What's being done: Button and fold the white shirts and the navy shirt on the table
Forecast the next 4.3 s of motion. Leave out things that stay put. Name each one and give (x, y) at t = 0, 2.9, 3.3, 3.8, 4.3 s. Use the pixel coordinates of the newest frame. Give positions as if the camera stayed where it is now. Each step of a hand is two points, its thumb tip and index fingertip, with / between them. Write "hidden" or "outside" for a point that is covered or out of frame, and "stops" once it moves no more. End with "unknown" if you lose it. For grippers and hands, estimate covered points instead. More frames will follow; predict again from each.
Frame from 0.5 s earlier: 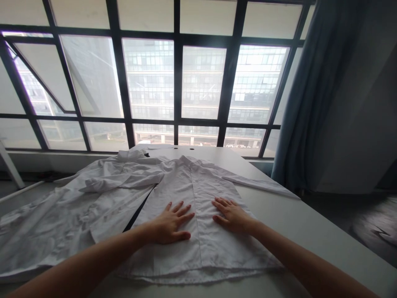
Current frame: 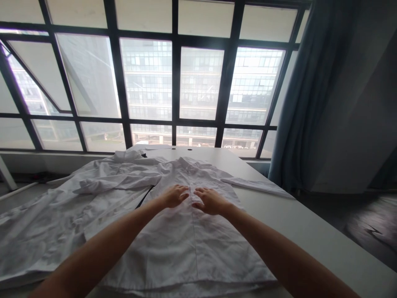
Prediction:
white button-up shirt: (192, 217) (195, 209) (197, 208) (196, 205) (192, 206)
left hand: (189, 195)/(191, 191) (176, 172)/(174, 173) (169, 162)/(168, 163) (163, 166)/(161, 168) (166, 166)/(163, 171)
right hand: (192, 206)/(192, 194) (202, 212)/(195, 211) (219, 218)/(204, 214) (209, 227)/(208, 214) (200, 229)/(204, 226)

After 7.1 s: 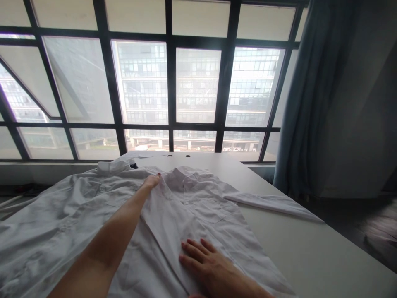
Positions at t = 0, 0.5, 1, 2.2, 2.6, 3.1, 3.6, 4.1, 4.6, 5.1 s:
white button-up shirt: (186, 228) (187, 227) (185, 242) (185, 242) (188, 239) (189, 240) (186, 244) (182, 252) (184, 247) (184, 251)
left hand: (161, 173)/(158, 180) (161, 175)/(159, 176) (169, 198)/(164, 189) (160, 210)/(156, 200) (160, 210)/(157, 200) (163, 213)/(160, 204) (162, 213)/(162, 209) (161, 211)/(163, 208) (151, 241)/(152, 223) (143, 248)/(149, 227)
right hand: outside/(176, 261) (187, 288)/(177, 261) (182, 286)/(179, 245) (180, 293)/(178, 250) (228, 200)/(228, 198) (241, 189)/(242, 188) unknown

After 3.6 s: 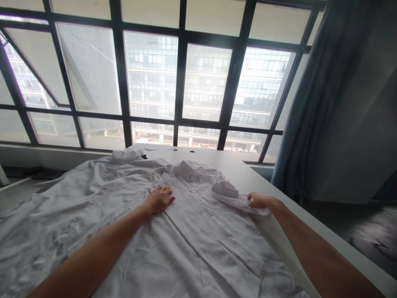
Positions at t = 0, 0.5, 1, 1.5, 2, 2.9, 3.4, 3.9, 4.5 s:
white button-up shirt: (195, 223) (196, 223) (195, 222) (196, 224) (196, 224) (195, 224) (195, 226) (197, 234) (197, 230)
left hand: (173, 197)/(173, 194) (174, 195)/(174, 193) (170, 215)/(167, 203) (166, 218)/(165, 206) (161, 235)/(164, 223) (159, 256)/(163, 226) (180, 264)/(185, 229) (191, 276)/(192, 242) (182, 192)/(176, 194)

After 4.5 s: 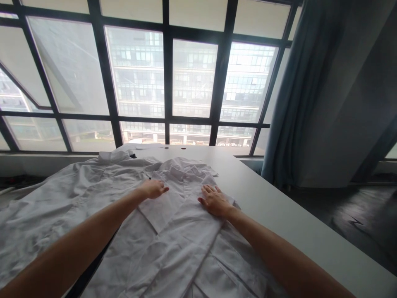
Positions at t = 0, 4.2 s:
white button-up shirt: (185, 223) (183, 210)
left hand: (170, 188)/(164, 191) (128, 224)/(120, 222)
right hand: (198, 199)/(200, 190) (221, 202)/(227, 194)

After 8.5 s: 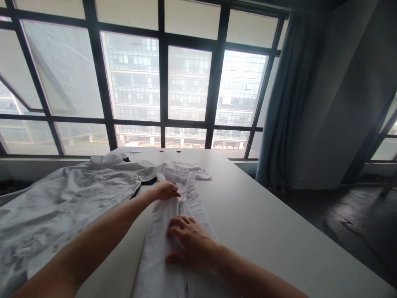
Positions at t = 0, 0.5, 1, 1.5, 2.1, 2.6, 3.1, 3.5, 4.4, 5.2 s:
white button-up shirt: (179, 222) (177, 219) (178, 212) (177, 215) (178, 214) (180, 220) (181, 219) (181, 215) (182, 216) (181, 221)
left hand: (181, 196)/(173, 197) (172, 180)/(166, 189) (178, 177)/(170, 182) (162, 171)/(160, 172) (163, 174)/(164, 172) (178, 185)/(177, 183) (186, 194)/(184, 195) (198, 178)/(192, 174) (201, 191)/(199, 189) (160, 175)/(157, 176)
right hand: (163, 269)/(167, 237) (161, 272)/(164, 238) (163, 268)/(166, 238) (163, 268)/(166, 235) (163, 266)/(166, 235) (162, 268)/(166, 236) (162, 269)/(167, 238) (162, 269)/(167, 235) (162, 266)/(167, 234) (181, 194)/(183, 193)

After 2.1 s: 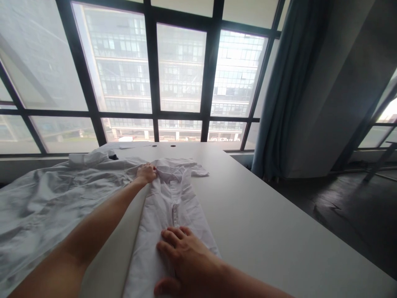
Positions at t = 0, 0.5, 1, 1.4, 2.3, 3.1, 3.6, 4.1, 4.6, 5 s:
white button-up shirt: (171, 221) (172, 232) (173, 230) (174, 222) (175, 226) (175, 227) (171, 210) (171, 206) (168, 235) (168, 265)
left hand: (155, 173)/(155, 170) (170, 186)/(170, 183) (181, 196)/(179, 196) (194, 176)/(187, 172) (197, 191)/(195, 188) (151, 175)/(148, 175) (158, 167)/(152, 171) (157, 156)/(150, 149) (160, 231)/(164, 215) (134, 259)/(148, 250)
right hand: outside/(156, 253) outside/(155, 254) outside/(156, 256) outside/(157, 252) outside/(157, 250) (174, 199)/(176, 196) (185, 174)/(185, 177) (183, 161)/(188, 155) (184, 218)/(183, 207) (213, 225)/(198, 217)

